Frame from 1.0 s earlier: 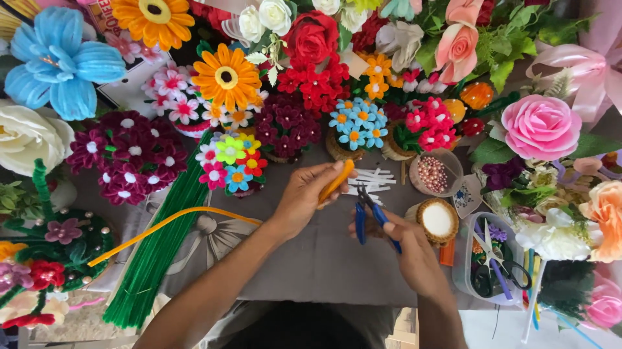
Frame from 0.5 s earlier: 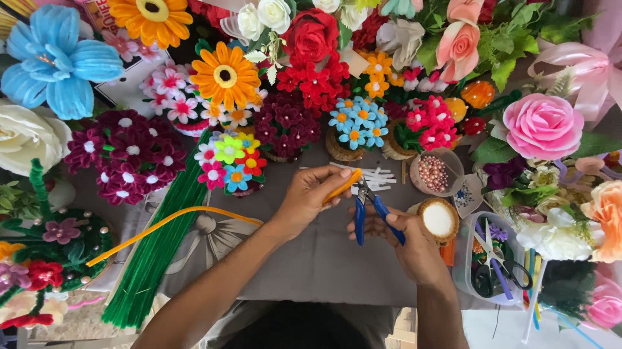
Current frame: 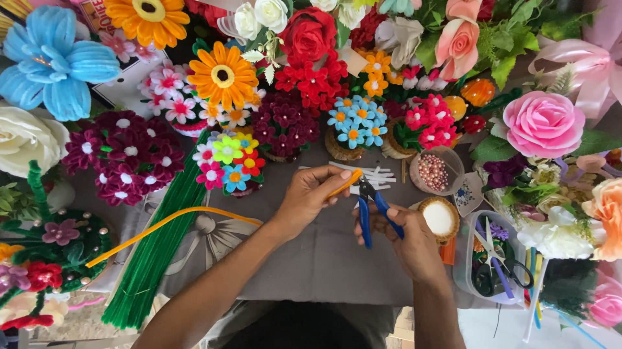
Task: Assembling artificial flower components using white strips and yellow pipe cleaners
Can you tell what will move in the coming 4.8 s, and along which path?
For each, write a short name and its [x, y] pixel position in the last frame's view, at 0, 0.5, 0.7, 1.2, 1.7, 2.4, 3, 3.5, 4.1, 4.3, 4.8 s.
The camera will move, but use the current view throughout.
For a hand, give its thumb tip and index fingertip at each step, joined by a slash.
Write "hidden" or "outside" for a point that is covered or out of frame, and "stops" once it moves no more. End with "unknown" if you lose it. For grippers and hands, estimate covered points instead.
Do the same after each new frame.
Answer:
blue-handled cutting pliers: [371, 205] [368, 205] [368, 207] [371, 209] [388, 209] [391, 204] [411, 235] [388, 214] [408, 205] [406, 195] [399, 195]
folded yellow pipe cleaner bunch: [344, 184] [346, 181] [347, 182] [350, 184] [343, 185] [349, 204] [336, 184] [338, 200] [339, 197] [344, 212] [356, 197]
left hand: [351, 172]/[356, 176] [351, 177]/[356, 178] [352, 178]/[357, 178] [356, 181]/[359, 178] [350, 180]/[358, 179] [359, 211]/[362, 199] [347, 183]/[346, 174] [358, 212]/[351, 204] [346, 176]/[360, 191] [358, 192]/[362, 207] [359, 194]/[355, 213]
right hand: [387, 212]/[357, 211] [385, 212]/[353, 215] [385, 213]/[355, 219] [386, 216]/[360, 229] [369, 219]/[366, 211] [366, 212]/[368, 209] [393, 233]/[393, 246] [366, 217]/[370, 236] [376, 209]/[377, 201] [373, 195]/[376, 185] [365, 197]/[367, 196]

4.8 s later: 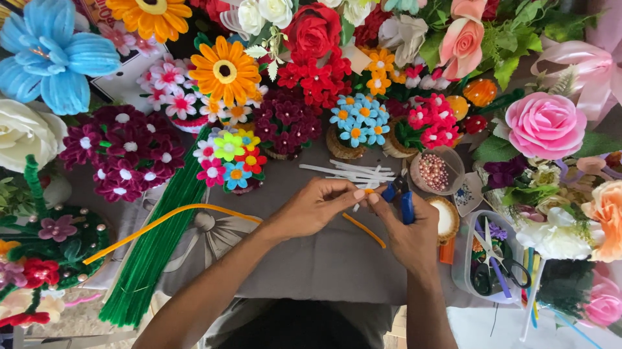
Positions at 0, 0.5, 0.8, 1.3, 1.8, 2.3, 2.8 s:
blue-handled cutting pliers: [400, 195] [404, 209] [405, 210] [408, 209] [374, 212] stops
folded yellow pipe cleaner bunch: [358, 197] [359, 202] [363, 205] [363, 204] [344, 186] [347, 189] [353, 185]
left hand: [361, 194]/[356, 213] [369, 198]/[366, 217] [369, 203]/[367, 221] [367, 200]/[369, 214] [356, 187]/[366, 181] [359, 192]/[367, 178] [355, 190]/[361, 176]
right hand: [366, 196]/[369, 196] [369, 207]/[372, 201] [368, 209]/[371, 203] [370, 206]/[373, 202] [369, 216]/[351, 219] [368, 213]/[351, 217] [366, 212]/[349, 219]

